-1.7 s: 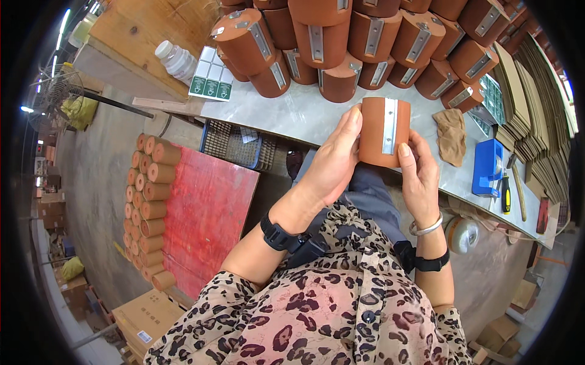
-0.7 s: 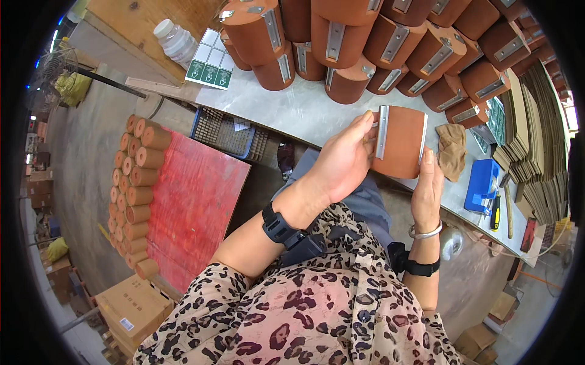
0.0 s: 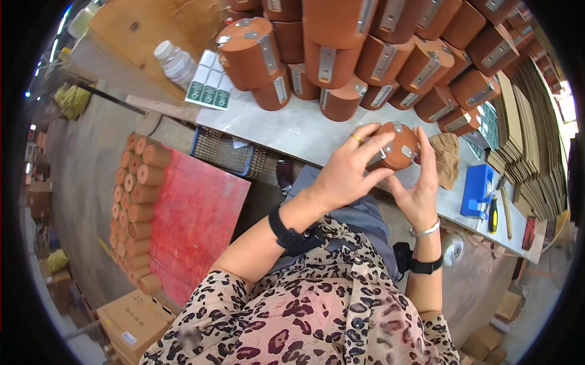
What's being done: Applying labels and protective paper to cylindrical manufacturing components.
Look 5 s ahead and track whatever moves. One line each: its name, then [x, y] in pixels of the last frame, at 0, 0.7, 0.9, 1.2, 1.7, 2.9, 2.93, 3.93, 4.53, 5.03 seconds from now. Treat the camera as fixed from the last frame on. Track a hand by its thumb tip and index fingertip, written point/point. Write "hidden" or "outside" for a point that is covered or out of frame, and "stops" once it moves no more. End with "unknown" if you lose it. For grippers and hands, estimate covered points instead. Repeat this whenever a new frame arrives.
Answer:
sheet of green labels: [209, 80] [213, 82] [210, 97] [292, 156] [284, 154] [288, 171] [288, 172] [286, 160] [280, 161] [262, 134]
small green label: hidden hidden hidden hidden [332, 157] [326, 181] [326, 181] [320, 173] [319, 181] [365, 155]
left hand: [387, 174]/[391, 134] [220, 89]/[214, 89] [228, 108]/[228, 105] [307, 163]/[309, 141] [312, 174]/[315, 161] [314, 175]/[313, 168] [314, 176]/[313, 169] [319, 186]/[314, 171] [312, 184]/[308, 170] [266, 169]/[267, 148]
right hand: [392, 174]/[412, 135] [404, 166]/[416, 136] [416, 160]/[427, 145] [359, 171]/[362, 168] [346, 179]/[354, 169] [335, 193]/[337, 180] [335, 192]/[337, 180] [340, 190]/[340, 186] [334, 190]/[337, 188] [380, 164]/[376, 166]

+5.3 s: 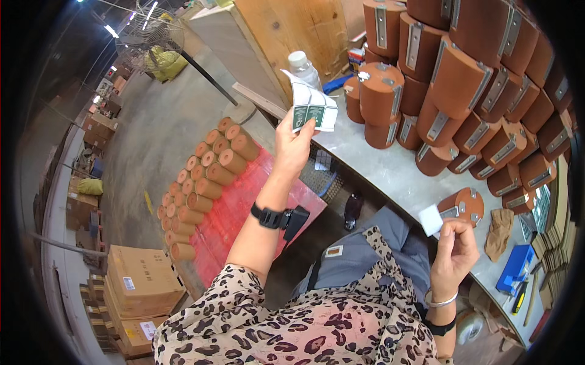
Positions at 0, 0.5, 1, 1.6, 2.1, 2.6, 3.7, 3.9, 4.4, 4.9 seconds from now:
brown cylinder with metal strips: [463, 208] [463, 208] [463, 208] [463, 208] [463, 208] [463, 208] [463, 205] [461, 219] [458, 230] [458, 231]
sheet of green labels: [311, 105] [333, 96] stops
small green label: [430, 220] [426, 225] [423, 215] hidden hidden [436, 203] [479, 257] [471, 252] [463, 237] [463, 235]
left hand: [315, 120]/[316, 106] [333, 109]/[321, 109] outside/[133, 362] [410, 317]/[410, 297] [435, 194]/[431, 208] [437, 201]/[432, 209] [459, 233]/[463, 181] [471, 208]/[468, 197] [454, 194]/[467, 210] [454, 197]/[463, 212]
right hand: [445, 227]/[443, 229] [439, 231]/[437, 235] [436, 221]/[435, 221] [453, 217]/[448, 223] [436, 212]/[439, 214] [441, 212]/[444, 207] [485, 257]/[483, 262] [479, 250]/[477, 256] [472, 232]/[468, 239] [473, 230]/[468, 238]

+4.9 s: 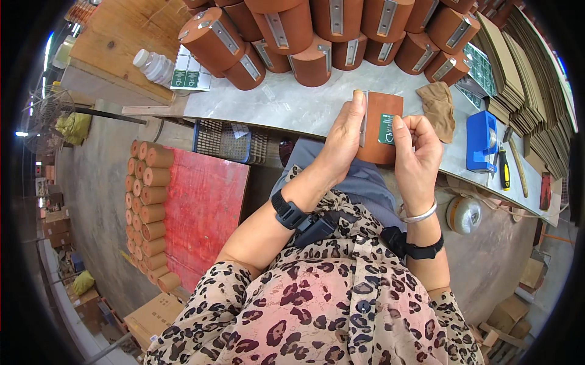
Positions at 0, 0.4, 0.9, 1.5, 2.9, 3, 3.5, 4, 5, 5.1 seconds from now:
brown cylinder with metal strips: [378, 128] [377, 126] [411, 135] [321, 138] [377, 144] [363, 133] [387, 126] [394, 123] [383, 124] [382, 122]
small green label: [388, 130] [385, 130] [401, 137] [301, 140] [375, 136] [358, 123] [388, 144] [394, 143] hidden hidden
tan cardboard wrapping strip: hidden hidden [508, 53] [500, 54] [399, 149] [390, 150] [382, 152] [383, 148] [383, 119] [382, 117]
left hand: [353, 94]/[380, 106] [369, 101]/[380, 111] [403, 135]/[406, 124] [296, 143]/[321, 130] [374, 135]/[384, 132] [355, 122]/[368, 123] [384, 153]/[371, 98] [387, 148]/[377, 98] [380, 110]/[386, 98] [376, 106]/[382, 95]
right hand: [396, 119]/[396, 130] [392, 121]/[397, 128] [411, 127]/[423, 113] [499, 76]/[515, 86] [395, 222]/[415, 192] [406, 214]/[403, 185] [405, 202]/[401, 180] [406, 201]/[401, 178] [397, 115]/[403, 105] [397, 114]/[403, 104]

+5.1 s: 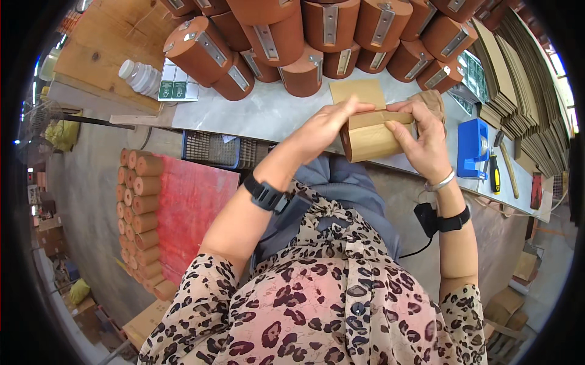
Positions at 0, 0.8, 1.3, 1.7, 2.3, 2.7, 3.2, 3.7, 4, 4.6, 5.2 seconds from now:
brown cylinder with metal strips: [375, 135] hidden hidden [372, 113] [375, 137] [380, 121] [369, 123] hidden hidden hidden hidden
tan cardboard wrapping strip: [375, 130] [371, 133] [367, 128] [375, 115] [375, 144] [371, 136] [367, 130] [377, 140] [401, 136] [484, 132] [478, 136]
left hand: [367, 116]/[374, 104] [365, 116]/[371, 116] [365, 111]/[368, 118] [332, 123]/[332, 118] [384, 151]/[378, 116] [382, 150]/[360, 90] [379, 150]/[359, 97] [364, 145]/[391, 133] [368, 140]/[409, 120] [488, 137]/[484, 124] [483, 144]/[479, 122]
right hand: [389, 125]/[395, 115] [398, 115]/[397, 109] [364, 169]/[373, 125] [358, 122]/[373, 93] [390, 121]/[373, 114] [394, 110]/[387, 94] [386, 107]/[376, 103] [392, 147]/[387, 127] [408, 162]/[420, 128] [479, 168]/[477, 165] [470, 157]/[464, 162]

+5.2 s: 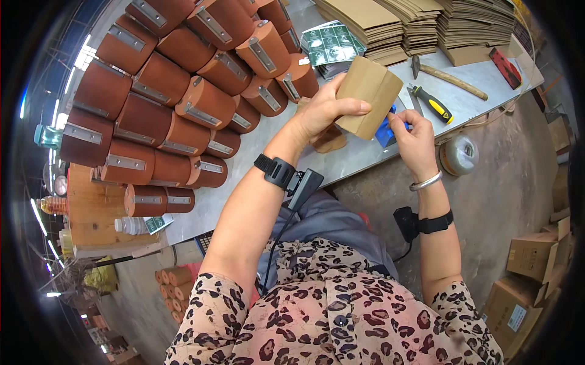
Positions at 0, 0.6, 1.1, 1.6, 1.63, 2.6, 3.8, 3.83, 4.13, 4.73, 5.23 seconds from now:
brown cylinder with metal strips: hidden hidden hidden [345, 157] [337, 162] [230, 304] hidden hidden hidden hidden hidden
brown cylinder with metal strips: [146, 200] [146, 200] [146, 200] [146, 200] [146, 200] [146, 200] [146, 200] [146, 200] [146, 200] [142, 211] [269, 172]
tan cardboard wrapping strip: [367, 98] [368, 96] [368, 120] [343, 159] [337, 165] [226, 305] hidden hidden hidden hidden hidden
crumpled tan cloth: [327, 137] [327, 137] [327, 137] [327, 137] [327, 137] [327, 137] [327, 137] [327, 137] [295, 124] [320, 144] [288, 152]
left hand: [368, 105]/[367, 80] [370, 105]/[370, 82] [372, 142]/[361, 95] [333, 185]/[340, 125] [323, 190]/[337, 128] [219, 313]/[224, 301] [246, 359]/[245, 351] [245, 358]/[245, 350] [216, 304]/[216, 297] [156, 207]/[136, 204] [289, 193]/[254, 156]
right hand: [390, 117]/[392, 124] [401, 143]/[401, 157] [375, 138]/[382, 147] [340, 168]/[362, 134] [333, 177]/[354, 132] [254, 179]/[248, 169] [267, 187]/[261, 175] [265, 193]/[257, 183] [309, 132]/[302, 120] [345, 154]/[323, 133] [309, 160]/[297, 146]

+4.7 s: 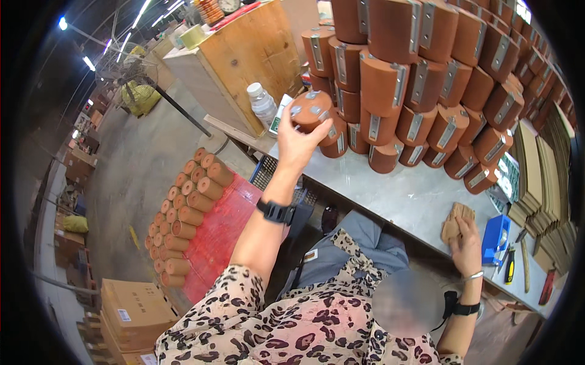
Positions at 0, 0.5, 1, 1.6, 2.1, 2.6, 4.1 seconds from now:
brown cylinder with metal strips: [312, 111] [424, 205] [427, 207] [427, 207] [427, 207] [426, 208] [414, 197]
crumpled tan cloth: [456, 223] [458, 213] [462, 200] [438, 240] [439, 235] [477, 218] [467, 227]
left hand: [333, 126]/[306, 99] [419, 231]/[426, 185] [423, 231]/[427, 180] [419, 230]/[422, 192] [420, 228]/[421, 193] [437, 187]/[440, 195] [392, 166]/[427, 189]
right hand: [454, 242]/[458, 217] [451, 227]/[456, 212] [463, 202]/[465, 182] [438, 252]/[436, 215] [440, 248]/[439, 210] [467, 217]/[476, 204] [470, 235]/[482, 220]

